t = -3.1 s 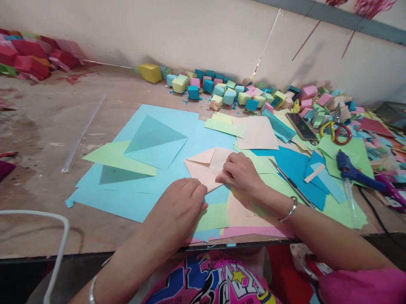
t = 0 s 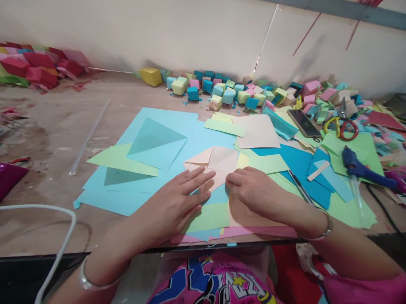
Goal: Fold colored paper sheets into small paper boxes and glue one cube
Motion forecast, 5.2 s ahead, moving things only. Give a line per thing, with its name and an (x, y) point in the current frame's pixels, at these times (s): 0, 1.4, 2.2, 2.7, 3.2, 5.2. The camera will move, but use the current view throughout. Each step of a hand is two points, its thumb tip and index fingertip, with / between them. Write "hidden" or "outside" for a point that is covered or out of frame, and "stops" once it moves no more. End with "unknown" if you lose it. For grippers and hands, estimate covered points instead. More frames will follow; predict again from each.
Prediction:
peach folded paper sheet: (212, 165) (205, 160) (207, 164) stops
left hand: (200, 203)/(216, 196) (211, 200)/(210, 177) (206, 205)/(209, 185) (205, 204)/(210, 187) (203, 204)/(210, 187) (183, 187)/(193, 178)
right hand: (238, 185)/(236, 194) (237, 169)/(237, 175) (230, 180)/(226, 183) (225, 182)/(220, 187) (222, 189)/(213, 189) (227, 189)/(211, 193)

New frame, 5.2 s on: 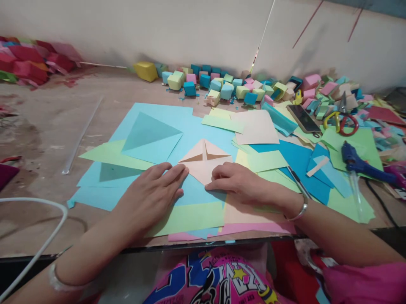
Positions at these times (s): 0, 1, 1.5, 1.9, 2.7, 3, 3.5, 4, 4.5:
peach folded paper sheet: (205, 161) (213, 167) (207, 166) stops
left hand: (180, 185)/(190, 175) (215, 209)/(213, 192) (205, 196)/(205, 201) (203, 196)/(205, 203) (200, 198)/(201, 204) (201, 201)/(204, 207) (200, 202)/(207, 199) (199, 202)/(205, 204) (204, 202)/(218, 187)
right hand: (225, 186)/(209, 190) (239, 170)/(232, 171) (233, 171)/(234, 178) (224, 172)/(231, 177) (224, 172)/(236, 180) (225, 175)/(237, 181) (226, 175)/(235, 181) stops

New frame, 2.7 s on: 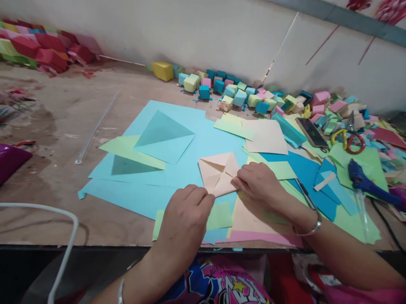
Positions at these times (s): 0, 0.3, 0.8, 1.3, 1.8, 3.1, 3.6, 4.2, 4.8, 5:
light green paper strip: (219, 216) (219, 216) (219, 216) (219, 216) (219, 216) (219, 216) (219, 216) (219, 216) (201, 212) (183, 199)
left hand: (211, 201)/(211, 207) (212, 204)/(213, 210) (210, 206)/(217, 203) (208, 206)/(214, 208) (214, 206)/(228, 192) (216, 206)/(228, 191) (240, 224)/(234, 190) (214, 215)/(217, 206) (181, 224)/(188, 215) (169, 202)/(172, 201)
right hand: (235, 178)/(246, 186) (235, 180)/(246, 187) (235, 180)/(244, 187) (235, 180)/(243, 188) (235, 180)/(241, 188) (246, 181)/(251, 186) (248, 182)/(252, 185) (247, 183)/(254, 187) stops

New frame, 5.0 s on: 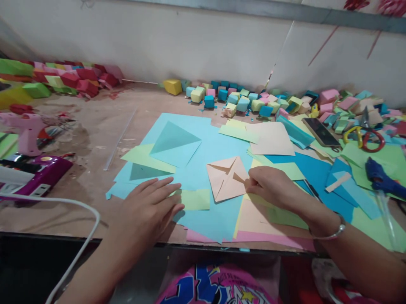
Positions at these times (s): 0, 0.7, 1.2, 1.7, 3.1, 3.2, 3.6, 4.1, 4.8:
peach folded paper sheet: (227, 178) (229, 172) (231, 174) (234, 173) (233, 173) (233, 173) (232, 172) stops
light green paper strip: (192, 199) (157, 194) stops
left hand: (179, 201)/(182, 201) (216, 190)/(215, 191) (226, 195)/(221, 195) (225, 192)/(228, 187) (227, 187)/(232, 190) (228, 189)/(233, 192) (229, 191)/(233, 192) (228, 192)/(230, 193) (223, 186)/(220, 191)
right hand: (255, 185)/(261, 189) (249, 184)/(249, 189) (254, 174)/(249, 181) (256, 193)/(253, 190) (257, 185)/(253, 187) (253, 188)/(252, 185) (247, 191)/(249, 190) (245, 192)/(251, 189) (252, 188)/(248, 196)

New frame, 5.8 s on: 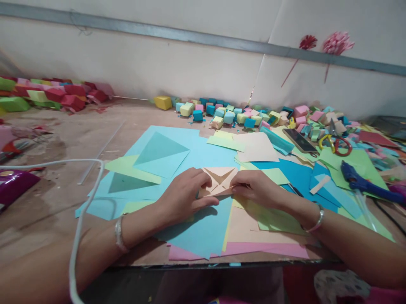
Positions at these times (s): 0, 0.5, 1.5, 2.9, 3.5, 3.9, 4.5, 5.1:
peach folded paper sheet: (219, 181) (222, 182) (221, 183) (217, 176) (220, 172) (222, 166) stops
left hand: (217, 199)/(207, 190) (216, 196)/(221, 195) (209, 187)/(211, 190) (208, 181)/(212, 165) (215, 184)/(202, 153) (217, 188)/(206, 180) (215, 180)/(202, 182) (212, 174)/(202, 178)
right hand: (233, 187)/(234, 193) (230, 190)/(231, 192) (227, 191)/(224, 178) (229, 183)/(236, 169) (235, 172)/(240, 175) (237, 168)/(242, 170) stops

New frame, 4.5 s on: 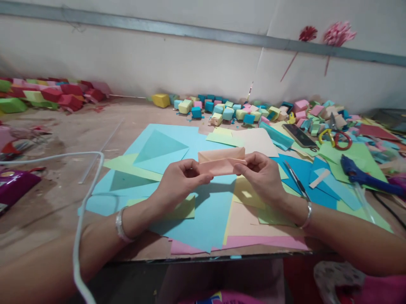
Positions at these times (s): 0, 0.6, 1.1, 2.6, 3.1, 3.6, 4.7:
peach folded paper sheet: (221, 162) (220, 161) (220, 161) (218, 173) (219, 176) (221, 163) (207, 166)
left hand: (215, 177)/(202, 179) (211, 171)/(201, 175) (210, 171)/(203, 175) (207, 174)/(205, 177) (207, 172)/(210, 172) (213, 179)/(217, 173) (208, 174)/(204, 181)
right hand: (234, 166)/(242, 168) (236, 163)/(240, 169) (234, 165)/(239, 171) (231, 180)/(234, 173) (233, 174)/(231, 173) (236, 173)/(233, 171) (211, 178)/(211, 184)

